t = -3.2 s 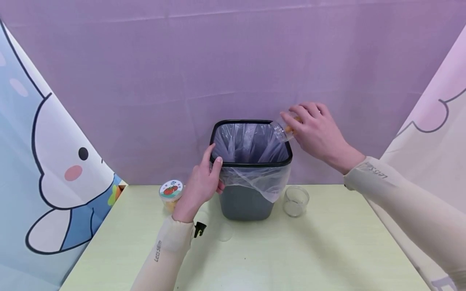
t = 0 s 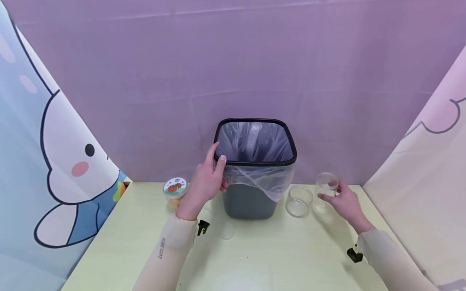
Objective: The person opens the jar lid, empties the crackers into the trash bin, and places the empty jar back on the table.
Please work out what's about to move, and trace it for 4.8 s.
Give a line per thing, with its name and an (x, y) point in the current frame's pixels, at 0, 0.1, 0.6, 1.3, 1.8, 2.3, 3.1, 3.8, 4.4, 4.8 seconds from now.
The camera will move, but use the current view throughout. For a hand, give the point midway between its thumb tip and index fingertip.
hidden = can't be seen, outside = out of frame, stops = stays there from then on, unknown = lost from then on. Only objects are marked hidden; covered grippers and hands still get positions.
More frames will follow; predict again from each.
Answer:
tall clear plastic jar: (325, 191) (325, 194) (325, 201) stops
left hand: (221, 148) (221, 148) (220, 149) (221, 148) (221, 149) (220, 149) (209, 166) (174, 183) (171, 190) (175, 195)
right hand: (324, 189) (323, 192) (324, 198) (329, 204) (327, 216) (302, 225) (279, 234) (278, 235) stops

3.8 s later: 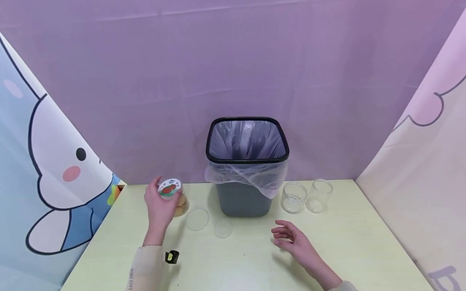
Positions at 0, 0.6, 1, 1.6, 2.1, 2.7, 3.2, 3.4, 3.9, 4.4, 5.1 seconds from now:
clear jar of crackers: (175, 202) (175, 201) (175, 201) (175, 200) (186, 208) (217, 231) (240, 241) (245, 243) (247, 245) stops
jar lid with tomato label: (170, 188) (169, 189) (170, 188) (170, 187) (181, 195) (214, 216) (239, 226) (244, 228) (247, 231) stops
left hand: (169, 184) (166, 191) (170, 197) (172, 196) (185, 205) (215, 227) (239, 236) (244, 238) (248, 240) (246, 232) (247, 233)
right hand: (273, 232) (273, 233) (273, 234) (274, 233) (273, 236) (267, 241) (258, 244) (256, 243) (254, 241) (252, 240) (245, 239)

